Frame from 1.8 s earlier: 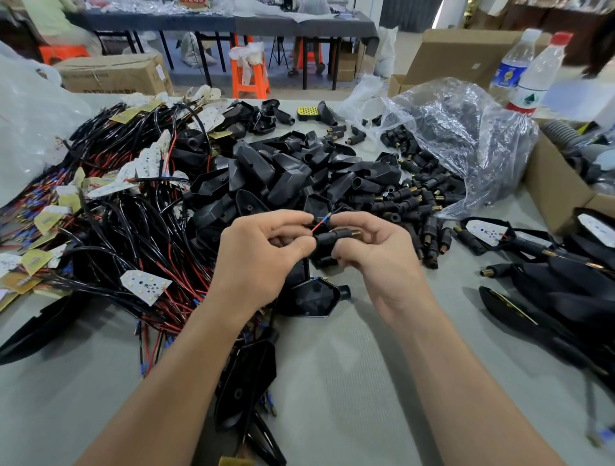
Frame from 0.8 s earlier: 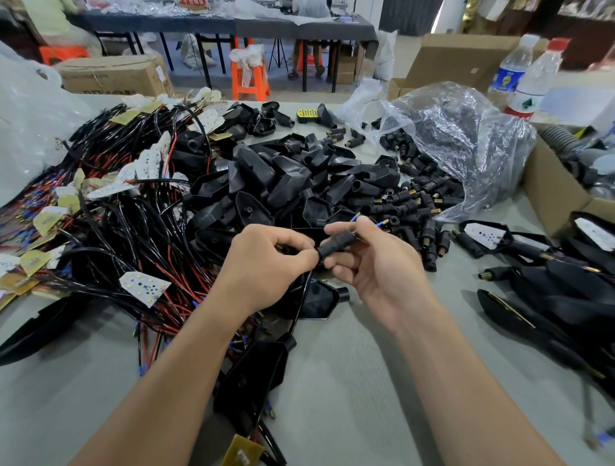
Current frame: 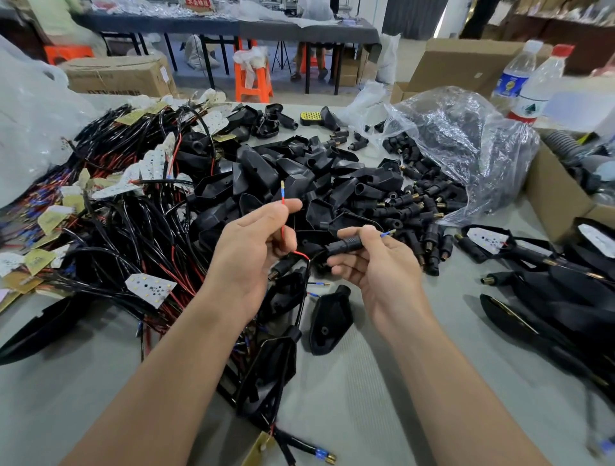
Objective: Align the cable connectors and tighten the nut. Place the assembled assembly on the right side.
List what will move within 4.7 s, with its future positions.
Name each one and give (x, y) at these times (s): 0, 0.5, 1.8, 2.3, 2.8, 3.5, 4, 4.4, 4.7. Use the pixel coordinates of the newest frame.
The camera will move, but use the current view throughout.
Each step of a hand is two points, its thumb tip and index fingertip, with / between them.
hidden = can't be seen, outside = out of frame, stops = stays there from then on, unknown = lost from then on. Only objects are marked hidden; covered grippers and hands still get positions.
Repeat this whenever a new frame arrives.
black lamp housing with wired LED board: (269, 373) (268, 376) (270, 376) (274, 376) (283, 382) (283, 375) (275, 366) (262, 359) (274, 352)
black connector stem with brass thread: (344, 246) (343, 246) (347, 245) (341, 246) (344, 241) (337, 246) (325, 227) (309, 218) (301, 218)
left hand: (280, 209)/(303, 207) (309, 250)/(319, 242) (308, 241)/(311, 236) (315, 250)/(315, 242) (318, 251)/(320, 245) (323, 245)/(330, 244) (327, 250)/(334, 255) (307, 234)/(322, 245) (313, 219)/(318, 242)
right hand: (366, 227)/(340, 236) (365, 228)/(339, 235) (365, 229)/(343, 235) (359, 228)/(338, 234) (361, 225)/(345, 230) (357, 218)/(331, 226) (338, 167)/(336, 207) (316, 171)/(311, 195) (308, 186)/(309, 195)

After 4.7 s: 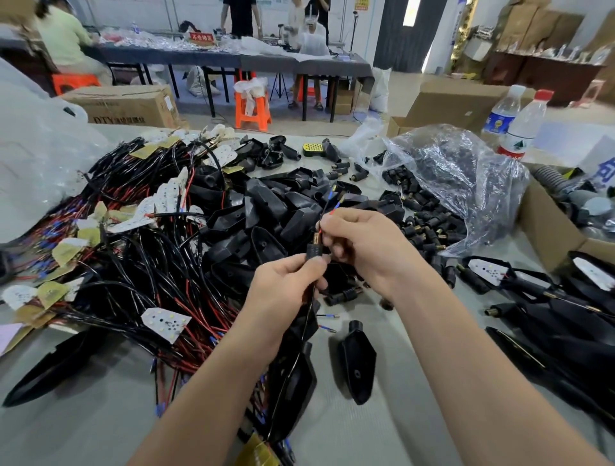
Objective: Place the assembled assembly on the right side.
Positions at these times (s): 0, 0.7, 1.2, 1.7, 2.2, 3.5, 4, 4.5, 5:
black lamp housing with wired LED board: (288, 389) (303, 395) (295, 394) (288, 392) (288, 394) (322, 272) (305, 271) (301, 275) (302, 277)
black connector stem with brass thread: (313, 254) (316, 264) (325, 263) (329, 256) (336, 261) (377, 250) (358, 260) (352, 263) (340, 267)
left hand: (326, 256)/(329, 276) (331, 275)/(333, 268) (329, 291)/(328, 261) (316, 278)/(307, 238) (342, 274)/(341, 251) (311, 277)/(314, 259) (301, 265)/(315, 258) (294, 272)/(311, 262) (292, 267)/(307, 272)
right hand: (319, 222)/(321, 232) (316, 237)/(320, 254) (344, 228)/(338, 242) (334, 245)/(325, 242) (333, 242)/(326, 254) (385, 244)/(380, 240) (360, 265)/(354, 249) (355, 265)/(351, 251) (338, 271)/(333, 258)

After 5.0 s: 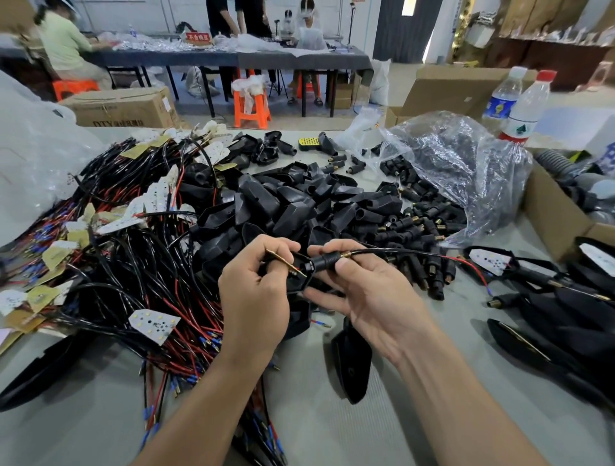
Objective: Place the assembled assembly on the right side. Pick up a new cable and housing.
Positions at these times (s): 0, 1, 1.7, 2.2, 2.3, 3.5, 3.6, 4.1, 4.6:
black lamp housing with wired LED board: (288, 272) (304, 255) (313, 251) (498, 269) (493, 269) stops
black connector stem with brass thread: (327, 260) (346, 249) (360, 248) (541, 284) (540, 284) (534, 285) stops
black lamp housing shell: (352, 361) (352, 361) (352, 361) (352, 361) (352, 361) (284, 325) (297, 327) stops
black and red cable with LED board: hidden hidden hidden hidden hidden hidden hidden (190, 259) (211, 248)
left hand: (280, 262)/(295, 267) (287, 248)/(295, 237) (288, 235)/(308, 249) (365, 314)/(377, 305) (381, 348)/(396, 320) (199, 261)/(211, 247) (206, 271)/(201, 243) (200, 253)/(162, 190) (259, 304)/(297, 293)
right hand: (330, 265)/(323, 251) (352, 250)/(348, 238) (356, 253)/(364, 247) (551, 305)/(546, 276) (497, 309)/(492, 275) (313, 309)/(295, 297) (312, 305)/(300, 310) (335, 303)/(315, 304) (243, 228)/(223, 259)

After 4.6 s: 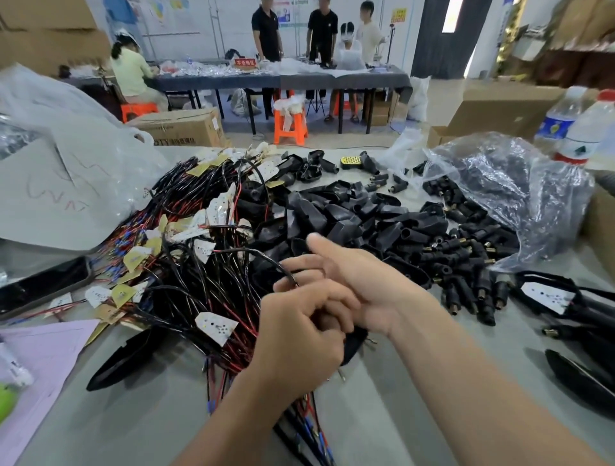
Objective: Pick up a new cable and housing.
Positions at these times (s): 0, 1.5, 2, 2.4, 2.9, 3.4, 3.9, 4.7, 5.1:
black lamp housing shell: (354, 341) (354, 341) (354, 341) (354, 341) (354, 341) (337, 305) (334, 292) (354, 298) (365, 305)
black and red cable with LED board: (274, 261) (408, 275) (400, 281) (400, 280) (439, 265) (434, 283) (408, 302) (421, 300) (398, 305)
left hand: (314, 315)/(350, 307) (347, 288)/(354, 280) (362, 300)/(363, 272) (361, 305)/(366, 284) (338, 288)/(337, 283) (319, 287)/(321, 269) (317, 281)/(313, 256) (334, 298)/(340, 278) (324, 261)/(350, 287)
right hand: (302, 245)/(282, 272) (391, 280)/(393, 276) (366, 293)/(366, 289) (363, 296)/(362, 297) (427, 264)/(422, 260) (403, 289)/(391, 280) (370, 313)/(355, 306) (381, 302)/(373, 300) (362, 309)/(350, 300)

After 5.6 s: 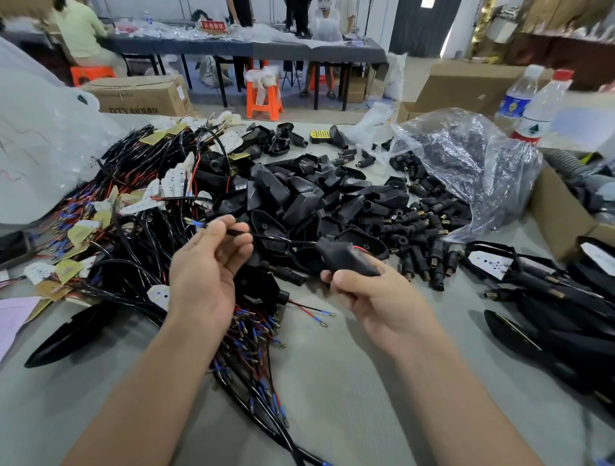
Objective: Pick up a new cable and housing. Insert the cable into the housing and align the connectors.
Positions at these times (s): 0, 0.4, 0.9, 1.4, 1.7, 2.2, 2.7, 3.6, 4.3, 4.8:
black lamp housing shell: (344, 259) (372, 250) (403, 262) (367, 271) (353, 283) (335, 297) (345, 303) (389, 282) (374, 300) (348, 384)
black and red cable with LED board: (274, 239) (278, 258) (336, 311) (338, 378) (333, 386) (310, 438) (318, 465) (316, 412) (319, 277) (317, 289)
left hand: (221, 226)/(235, 221) (219, 228)/(235, 234) (297, 267)/(302, 245) (292, 257)/(303, 215) (298, 264)/(304, 255) (289, 261)/(300, 240) (333, 280)/(309, 221) (367, 338)/(377, 342) (309, 269)/(324, 273) (309, 285)/(336, 286)
right hand: (328, 283)/(332, 254) (378, 240)/(366, 247) (399, 248)/(379, 235) (370, 260)/(331, 255) (332, 268)/(323, 250) (311, 281)/(305, 250) (323, 282)/(303, 251) (378, 246)/(361, 218) (366, 265)/(357, 253) (324, 309)/(307, 286)

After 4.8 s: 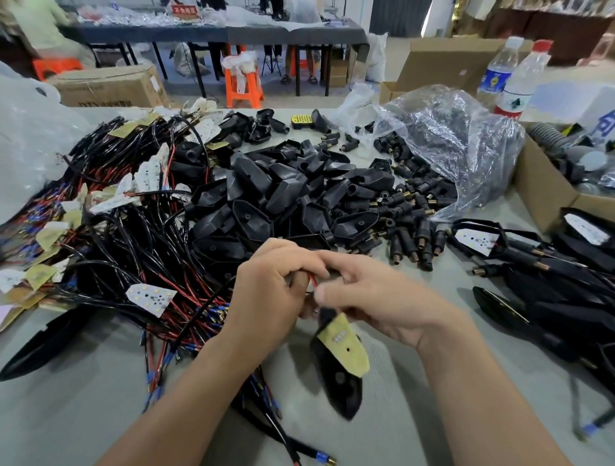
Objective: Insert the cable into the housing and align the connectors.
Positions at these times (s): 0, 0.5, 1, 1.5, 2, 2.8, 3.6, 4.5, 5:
black lamp housing shell: (338, 370) (396, 315) (393, 322) (389, 331) (388, 327) (340, 365) (369, 410) (385, 409) (381, 422)
black and red cable with LED board: (303, 277) (293, 258) (288, 252) (293, 234) (275, 250) (292, 248) (301, 260) (315, 326) (295, 363)
black connector stem with brass thread: hidden hidden hidden hidden hidden hidden hidden (381, 234) (340, 241)
left hand: (295, 273)/(322, 272) (265, 254)/(274, 244) (279, 256)/(277, 239) (270, 240)/(269, 223) (150, 191)/(170, 196) (206, 206)/(222, 209) (299, 246)/(304, 235) (285, 239)/(290, 235) (293, 253)/(307, 254)
right hand: (310, 296)/(292, 274) (353, 273)/(346, 265) (317, 266)/(316, 268) (336, 252)/(333, 247) (335, 279)/(336, 283) (313, 287)/(316, 278) (291, 264)/(288, 283) (373, 246)/(370, 226) (344, 249)/(345, 227)

